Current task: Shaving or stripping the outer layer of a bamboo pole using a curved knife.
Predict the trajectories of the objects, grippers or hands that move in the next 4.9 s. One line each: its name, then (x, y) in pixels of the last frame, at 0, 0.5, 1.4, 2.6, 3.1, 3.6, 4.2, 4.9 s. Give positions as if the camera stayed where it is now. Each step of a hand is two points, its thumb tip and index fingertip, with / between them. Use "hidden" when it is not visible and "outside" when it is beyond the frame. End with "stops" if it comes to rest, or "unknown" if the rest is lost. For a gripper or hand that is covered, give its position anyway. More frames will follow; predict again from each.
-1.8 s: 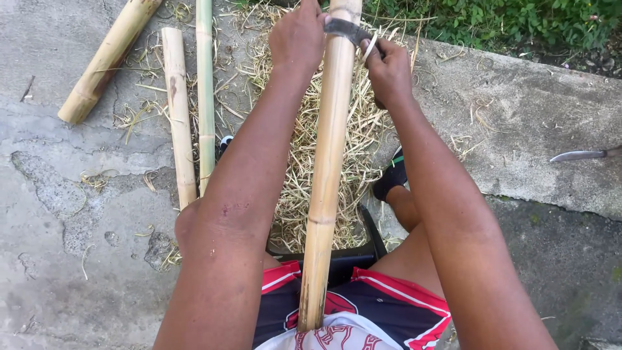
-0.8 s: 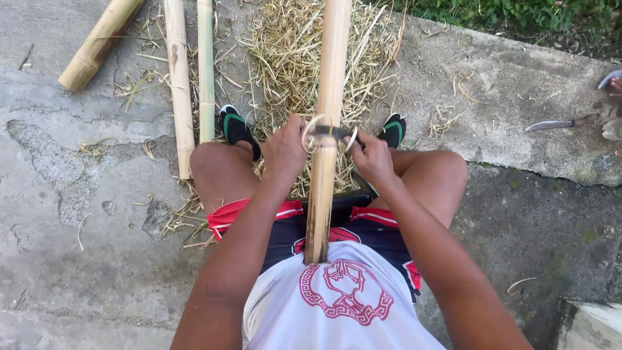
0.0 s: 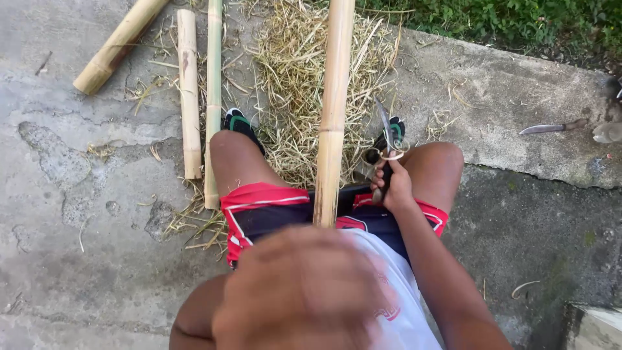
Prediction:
long shaved bamboo pole: (332, 115) (332, 115) (328, 112) (326, 103) stops
curved knife with dark handle: (389, 144) (386, 143) (401, 127) outside outside outside outside outside
left hand: (361, 324)/(366, 300) (331, 330)/(343, 303) (342, 123)/(312, 112) outside outside outside outside outside
right hand: (393, 154)/(383, 167) (390, 158)/(381, 167) (409, 143)/(397, 152) (369, 2)/outside outside outside outside outside

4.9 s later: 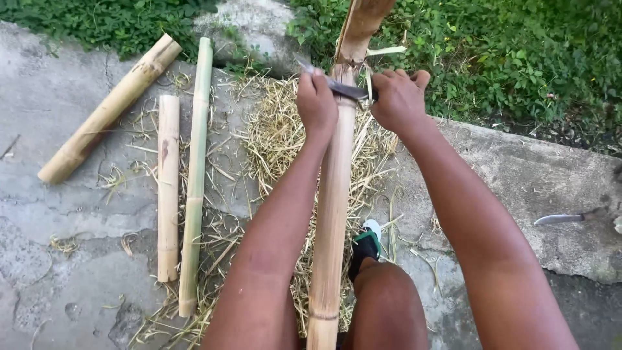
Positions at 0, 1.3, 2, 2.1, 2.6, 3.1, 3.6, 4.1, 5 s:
curved knife with dark handle: (352, 92) (356, 92) (355, 97) (355, 90) (361, 67) (352, 89) (353, 98) (352, 85) (351, 87)
left hand: (317, 72)/(325, 83) (331, 64)/(333, 78) (333, 68)/(333, 80) (333, 63)/(334, 74) (340, 31)/(339, 47) (362, 153)/(346, 140) (346, 130)/(334, 125) (318, 62)/(331, 83) (317, 70)/(327, 91)
right hand: (381, 97)/(375, 92) (370, 94)/(367, 94) (371, 101)/(368, 97) (368, 97)/(366, 94) (370, 82)/(362, 70) (376, 106)/(370, 95) (382, 109)/(375, 100) (381, 88)/(376, 90) (385, 88)/(379, 88)

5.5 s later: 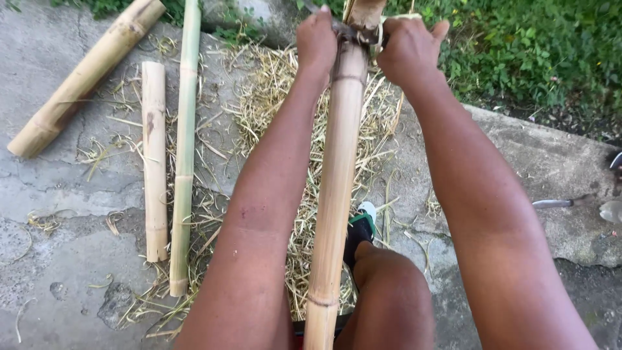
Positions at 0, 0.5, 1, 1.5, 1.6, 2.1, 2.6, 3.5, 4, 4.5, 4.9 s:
curved knife with dark handle: (358, 34) (353, 65) (353, 35) (357, 72) (357, 71) (355, 52) (361, 52) (361, 55) (351, 69) (365, 35) (347, 100)
left hand: (323, 14)/(334, 36) (320, 45)/(334, 66) (320, 5)/(338, 27) (332, 39)/(341, 61) (332, 38)/(340, 59) (325, 19)/(338, 43) (334, 20)/(342, 41) (346, 24)/(352, 44) (327, 43)/(334, 64) (354, 2)/(345, 23) (358, 164)/(325, 130)
right hand: (387, 51)/(387, 46) (397, 71)/(388, 62) (387, 48)/(383, 42) (381, 86)/(375, 74) (375, 77)/(374, 70) (380, 67)/(373, 58) (377, 58)/(377, 57) (370, 61)/(369, 59) (374, 79)/(367, 68) (374, 48)/(367, 37) (363, 115)/(360, 112)

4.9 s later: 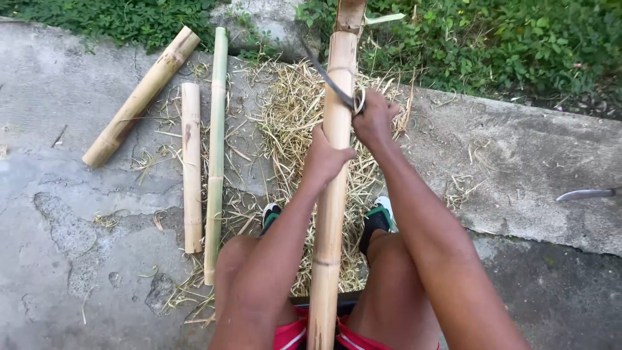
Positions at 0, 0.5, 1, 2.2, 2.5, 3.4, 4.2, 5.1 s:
long shaved bamboo pole: (331, 192) (334, 194) (334, 166) (334, 166) (334, 166) (334, 166) (334, 166) (332, 179)
curved knife with dark handle: (344, 97) (357, 82) (350, 57) (358, 46) (362, 35) (351, 64) (349, 55) (352, 51)
left hand: (354, 155)/(324, 126) (353, 141)/(334, 128) (319, 39)/(327, 56) (328, 18)/(335, 34) (333, 5)/(338, 22) (327, 30)/(332, 47) (324, 21)/(331, 38) (359, 124)/(326, 100)
right hand: (361, 110)/(358, 107) (384, 94)/(383, 88) (374, 59)/(377, 62) (375, 53)/(374, 50) (378, 45)/(373, 39) (373, 80)/(365, 71) (363, 60)/(366, 47) (373, 73)/(368, 64)

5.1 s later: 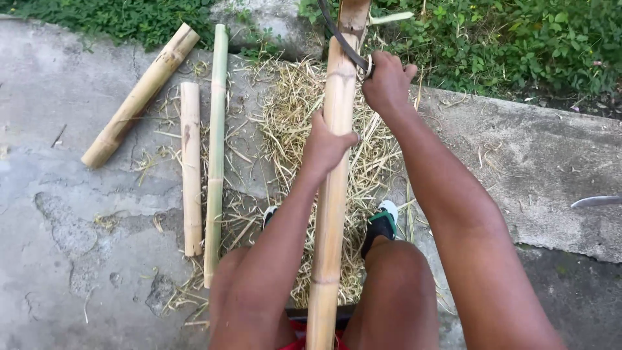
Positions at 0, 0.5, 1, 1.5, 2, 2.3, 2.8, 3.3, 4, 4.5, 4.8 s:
long shaved bamboo pole: (331, 194) (329, 196) (338, 181) stops
curved knife with dark handle: (354, 56) (353, 75) (353, 64) (354, 35) (352, 61) (350, 52) (349, 53) (354, 51) (351, 63) (361, 16) (353, 69)
left hand: (359, 137)/(326, 110) (332, 94)/(317, 95) (317, 43)/(329, 61) (321, 20)/(333, 38) (316, 45)/(330, 59) (318, 34)/(329, 51) (321, 33)/(331, 53) (322, 27)/(332, 46) (315, 45)/(327, 57) (325, 0)/(329, 19) (324, 43)/(333, 56)
right hand: (376, 80)/(370, 70) (378, 83)/(375, 73) (384, 68)/(374, 61) (388, 50)/(381, 41) (389, 66)/(381, 59) (386, 52)/(384, 54) (384, 68)/(376, 68) (380, 57)/(376, 56) (382, 66)/(374, 60) (387, 33)/(377, 18) (375, 75)/(369, 69)

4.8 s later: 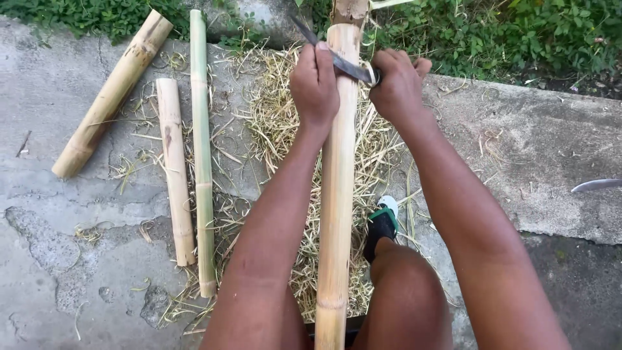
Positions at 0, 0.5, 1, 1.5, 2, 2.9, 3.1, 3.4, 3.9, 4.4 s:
curved knife with dark handle: (354, 70) (361, 25) (356, 71) (364, 11) (445, 79) (360, 76) (359, 64) (358, 43) (357, 49) (354, 28)
left hand: (322, 43)/(332, 57) outside/(338, 15) (333, 44)/(339, 59) outside/(335, 13) (350, 160)/(318, 127) (315, 52)/(326, 74) (308, 39)/(324, 57) (306, 19)/(323, 34) (307, 31)/(320, 41) (307, 8)/(322, 24)
right hand: (377, 74)/(371, 67) (386, 36)/(382, 27) (367, 77)/(370, 71) (379, 30)/(371, 8) (394, 108)/(404, 106) (397, 83)/(388, 81) (397, 72)/(389, 67) (391, 38)/(389, 41) (396, 54)/(395, 43) (396, 39)/(394, 33)

